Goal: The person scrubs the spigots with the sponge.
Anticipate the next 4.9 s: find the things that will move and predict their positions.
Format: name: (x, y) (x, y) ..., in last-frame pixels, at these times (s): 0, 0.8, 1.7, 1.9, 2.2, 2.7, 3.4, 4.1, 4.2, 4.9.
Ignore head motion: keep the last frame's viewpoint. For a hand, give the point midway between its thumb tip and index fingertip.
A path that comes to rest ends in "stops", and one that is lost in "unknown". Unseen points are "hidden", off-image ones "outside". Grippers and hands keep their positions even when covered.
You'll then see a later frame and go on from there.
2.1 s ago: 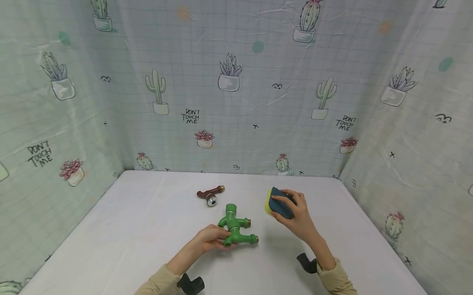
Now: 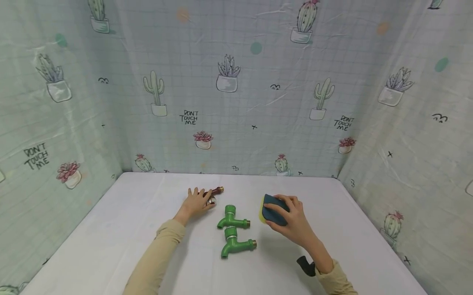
brown spigot with chrome cap: (212, 193) (213, 196) (224, 217) (224, 217) (227, 221) (229, 223) (228, 224) (222, 217) stops
blue and yellow sponge: (273, 211) (271, 211) (243, 214) (243, 215) (247, 214) (253, 206) (257, 208) (240, 225) (241, 231) (252, 210)
left hand: (211, 198) (213, 203) (217, 204) (220, 206) (222, 210) (221, 211) (222, 212) (219, 207) stops
right hand: (264, 215) (262, 215) (234, 220) (232, 221) (237, 220) (243, 214) (246, 213) (230, 235) (231, 240) (242, 217)

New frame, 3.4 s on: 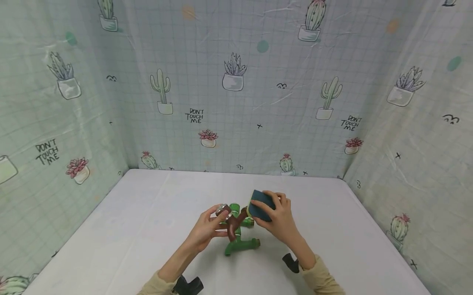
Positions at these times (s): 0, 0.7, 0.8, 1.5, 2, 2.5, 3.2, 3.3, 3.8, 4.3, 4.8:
brown spigot with chrome cap: (232, 222) (227, 215) (227, 215) (229, 218) (227, 219) (228, 219) (230, 225) (230, 227) (227, 219) (227, 214) (226, 214)
blue and yellow sponge: (262, 206) (245, 223) (246, 229) (257, 209) (246, 224) (264, 207) (254, 204) (262, 199) (255, 198) (266, 198) (263, 198)
left hand: (227, 210) (223, 205) (222, 205) (223, 207) (224, 207) (222, 208) (227, 213) (226, 213) (220, 207) (217, 202) (217, 203)
right hand: (250, 211) (234, 233) (235, 238) (246, 215) (237, 235) (252, 215) (247, 208) (252, 203) (248, 201) (257, 201) (256, 200)

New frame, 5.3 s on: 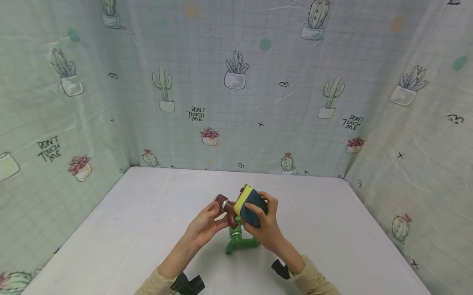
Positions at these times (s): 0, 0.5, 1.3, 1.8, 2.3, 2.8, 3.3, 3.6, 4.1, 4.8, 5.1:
brown spigot with chrome cap: (231, 209) (231, 214) (236, 211) (231, 208) (233, 209) (235, 212) (233, 215) (238, 219) (237, 224) (234, 210) (228, 207)
blue and yellow sponge: (251, 206) (257, 201) (264, 201) (253, 220) (248, 215) (258, 202) (249, 208) (258, 194) (252, 200) (253, 201) (245, 214)
left hand: (220, 201) (220, 205) (226, 205) (225, 202) (229, 207) (225, 208) (226, 213) (229, 217) (231, 222) (221, 204) (217, 203)
right hand: (243, 215) (247, 210) (257, 208) (245, 226) (239, 224) (247, 211) (239, 214) (248, 200) (243, 203) (244, 204) (238, 220)

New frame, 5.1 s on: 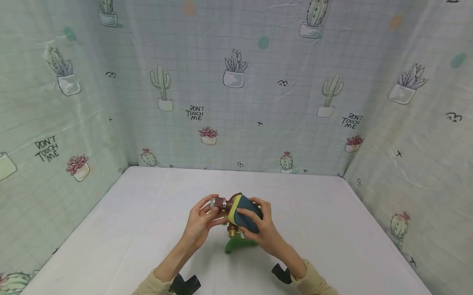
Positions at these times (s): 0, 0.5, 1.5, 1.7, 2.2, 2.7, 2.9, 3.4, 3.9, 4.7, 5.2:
brown spigot with chrome cap: (228, 206) (231, 209) (228, 201) (230, 201) (228, 199) (227, 208) (226, 210) (219, 215) (217, 212) (217, 215) (230, 223)
blue and yellow sponge: (245, 213) (253, 200) (245, 217) (248, 219) (253, 218) (246, 219) (247, 221) (253, 221) (250, 214) (258, 211) (250, 208)
left hand: (217, 202) (219, 203) (214, 198) (214, 198) (214, 194) (224, 203) (226, 203) (222, 204) (219, 202) (216, 201) (232, 215)
right hand: (238, 219) (244, 208) (237, 224) (242, 224) (246, 220) (241, 214) (239, 217) (243, 225) (240, 220) (248, 219) (240, 212)

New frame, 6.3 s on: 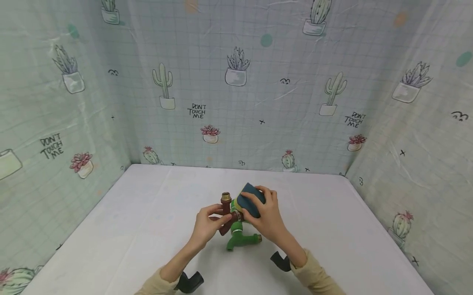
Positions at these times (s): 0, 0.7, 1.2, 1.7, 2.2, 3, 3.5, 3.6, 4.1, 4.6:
brown spigot with chrome cap: (228, 218) (222, 209) (222, 211) (229, 212) (224, 212) (221, 213) (224, 213) stops
blue and yellow sponge: (250, 202) (258, 218) (256, 216) (260, 208) (256, 199) (247, 214) (247, 209) (247, 210) (261, 207) (247, 211)
left hand: (228, 212) (219, 205) (215, 201) (225, 215) (228, 219) (222, 212) (227, 214) (227, 213) (221, 207) (225, 208)
right hand: (241, 204) (248, 225) (247, 224) (251, 215) (247, 203) (237, 221) (238, 218) (239, 219) (250, 217) (240, 221)

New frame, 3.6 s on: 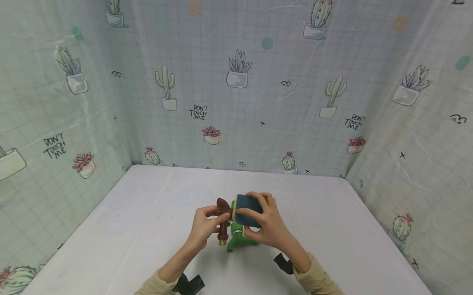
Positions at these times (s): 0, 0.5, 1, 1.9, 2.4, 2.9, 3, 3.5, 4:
blue and yellow sponge: (248, 211) (262, 208) (248, 212) (251, 207) (261, 204) (253, 212) (252, 213) (265, 208) (248, 213)
left hand: (227, 214) (222, 207) (226, 209) (220, 202) (229, 213) (229, 214) (227, 211) (224, 210) (229, 207)
right hand: (240, 219) (251, 218) (240, 222) (242, 219) (251, 212) (243, 220) (243, 222) (256, 215) (238, 220)

